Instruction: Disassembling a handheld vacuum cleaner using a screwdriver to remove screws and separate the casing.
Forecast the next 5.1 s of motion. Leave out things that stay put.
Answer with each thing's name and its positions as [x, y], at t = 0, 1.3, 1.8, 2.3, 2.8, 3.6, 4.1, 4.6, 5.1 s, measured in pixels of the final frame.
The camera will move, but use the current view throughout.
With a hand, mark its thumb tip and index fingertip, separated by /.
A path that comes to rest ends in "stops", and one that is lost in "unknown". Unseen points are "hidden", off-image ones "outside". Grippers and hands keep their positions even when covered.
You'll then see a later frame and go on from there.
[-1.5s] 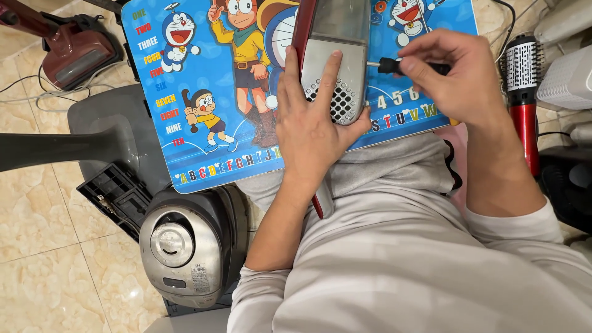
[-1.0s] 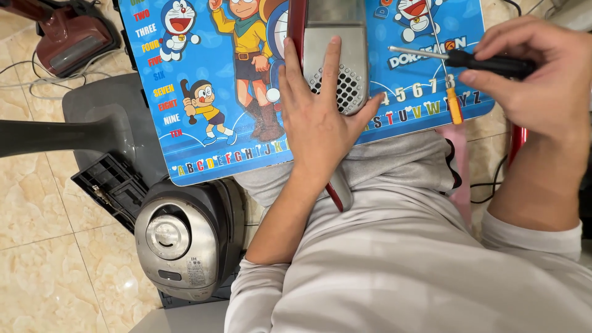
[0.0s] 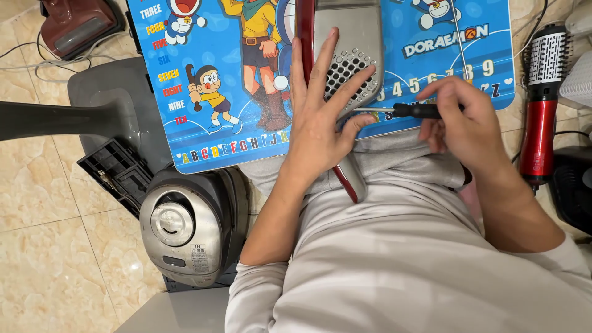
black-handled screwdriver: [408, 110] [390, 108] [387, 109] [397, 111] [391, 107] stops
left hand: [374, 113]/[375, 71] [395, 114]/[371, 76] [390, 106]/[370, 73] [390, 107]/[372, 75] [397, 114]/[371, 71] [399, 120]/[371, 72] stops
right hand: [439, 87]/[422, 97] [392, 120]/[389, 105] [391, 116]/[384, 104] [409, 105]/[396, 126] [410, 111]/[400, 100] [414, 114]/[409, 103] [410, 108]/[407, 101] [408, 111]/[409, 99] [407, 114]/[421, 95]

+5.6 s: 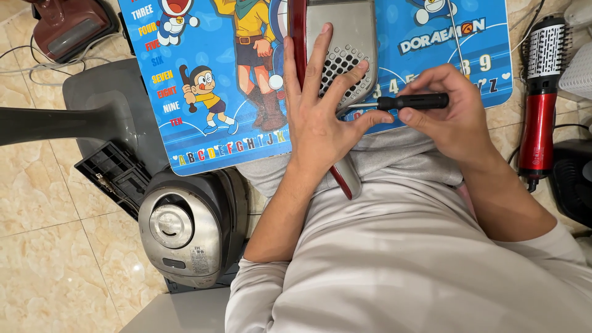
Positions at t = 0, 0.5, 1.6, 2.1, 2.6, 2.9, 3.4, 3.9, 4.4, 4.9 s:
silver and red handheld vacuum: [338, 27] [338, 27] [338, 27] [337, 27] [339, 28] [338, 29] [338, 29] [338, 30] [338, 29] [302, 34]
black-handled screwdriver: [392, 104] [393, 104] [394, 103] [394, 103] [396, 103] [395, 104] [395, 105] [396, 105] [431, 95] [423, 92]
left hand: [399, 116]/[368, 70] [399, 117]/[368, 69] [398, 115]/[369, 68] [397, 114]/[367, 68] [398, 114]/[368, 67] [397, 114]/[367, 69] [397, 115]/[367, 68] [396, 115]/[368, 69] [378, 107]/[362, 65] [339, 102]/[288, 57]
right hand: [403, 118]/[415, 85] [412, 95]/[406, 87] [408, 105]/[407, 87] [408, 107]/[414, 72] [412, 108]/[412, 76] [411, 114]/[417, 76] [421, 91]/[406, 84] [414, 116]/[418, 79] [452, 104]/[456, 87] [440, 102]/[447, 86]

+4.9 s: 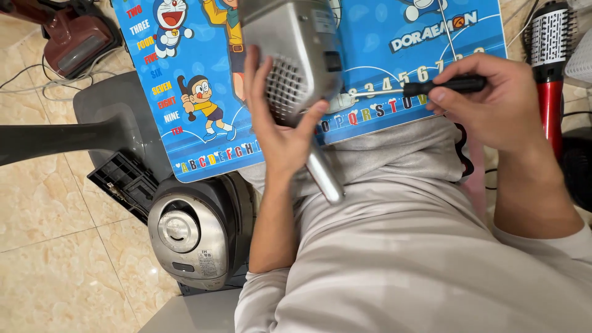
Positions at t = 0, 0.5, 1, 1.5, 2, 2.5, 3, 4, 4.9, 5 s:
silver and red handheld vacuum: [290, 37] [281, 32] [279, 34] [282, 30] [287, 27] [284, 28] [282, 29] [281, 26] [293, 32] [294, 35]
black-handled screwdriver: [418, 89] [381, 93] [367, 90] [352, 93] [358, 93] [357, 92] [352, 94] [403, 10] [372, 25] [370, 27]
left hand: [332, 103]/[278, 60] [312, 101]/[260, 57] [317, 102]/[267, 59] [322, 99]/[272, 57] [337, 96]/[293, 53] [329, 97]/[281, 55] [326, 98]/[278, 57] [316, 103]/[270, 55] [338, 107]/[303, 63] [339, 106]/[305, 63]
right hand: [436, 98]/[441, 82] [396, 104]/[399, 89] [381, 94]/[390, 78] [363, 84]/[367, 85] [372, 101]/[370, 87] [368, 93]/[367, 85] [372, 100]/[361, 103] [421, 17]/outside [391, 14]/[385, 40] [389, 28]/[382, 27]

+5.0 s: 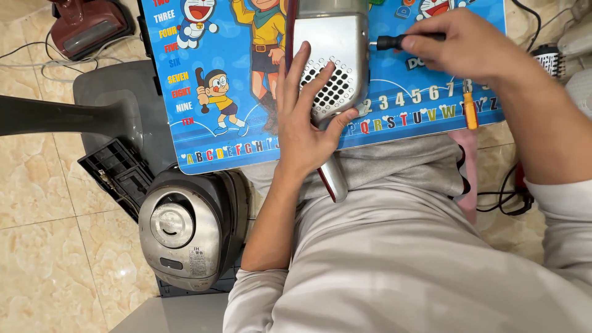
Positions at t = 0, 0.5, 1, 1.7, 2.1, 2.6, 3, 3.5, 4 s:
silver and red handheld vacuum: [327, 39] [318, 37] [311, 36] [308, 36] [311, 47] [305, 93] [311, 106] [305, 105] [306, 105]
black-handled screwdriver: [391, 43] [385, 39] [378, 39] [377, 38] [383, 51] [373, 84] [377, 108] [371, 104] [365, 104]
left hand: [360, 110]/[334, 66] [342, 114]/[309, 65] [336, 112]/[301, 63] [331, 120]/[264, 56] [329, 132]/[271, 58] [275, 101]/[270, 57] [289, 115]/[286, 49] [272, 110]/[273, 60] [272, 110]/[280, 62]
right hand: [409, 45]/[402, 44] [401, 51]/[396, 34] [395, 47]/[382, 31] [394, 22]/[382, 25] [396, 64]/[378, 46] [389, 97]/[374, 84] [385, 105]/[369, 123] [385, 100]/[363, 103] [378, 103]/[357, 84]

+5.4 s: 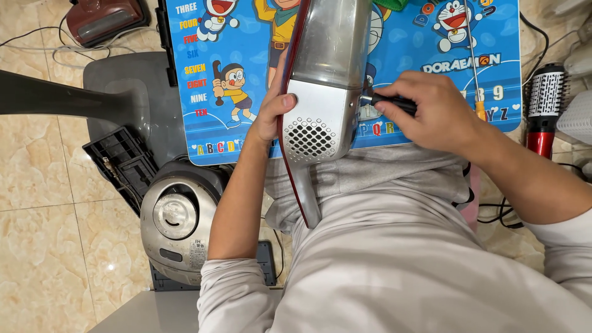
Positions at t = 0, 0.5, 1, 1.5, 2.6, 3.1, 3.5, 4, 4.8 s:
right hand: [383, 106]/[379, 94] [381, 110]/[389, 103] [383, 109]/[387, 101] [379, 111]/[388, 107] [382, 112]/[378, 97] [381, 106]/[380, 104] [381, 99]/[382, 99] [383, 102]/[382, 105] [380, 110]/[377, 100]

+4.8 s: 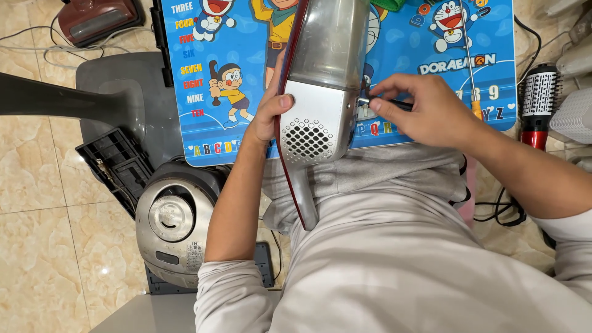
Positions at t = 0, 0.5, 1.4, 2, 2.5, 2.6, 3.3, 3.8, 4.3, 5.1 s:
silver and red handheld vacuum: [317, 98] [312, 94] [310, 87] [308, 83] [311, 85] [313, 87] [312, 90] [313, 87] [310, 88] [315, 87]
black-handled screwdriver: [381, 103] [396, 103] [375, 145] [371, 148] [357, 146] [357, 151] [341, 152] [374, 151] [368, 165] [361, 156]
left hand: [290, 106]/[294, 47] [286, 99]/[287, 44] [279, 91]/[284, 40] [279, 89]/[282, 38] [285, 91]/[283, 40] [286, 92]/[285, 41] [284, 95]/[281, 39] [285, 94]/[280, 42] [283, 94]/[275, 44] [289, 93]/[279, 43]
right hand: [377, 109]/[374, 99] [390, 112]/[390, 95] [373, 154]/[368, 141] [366, 154]/[365, 142] [353, 154]/[351, 141] [358, 147]/[347, 149] [348, 153]/[341, 142] [371, 164]/[372, 147] [366, 173]/[369, 162] [356, 168]/[357, 157]

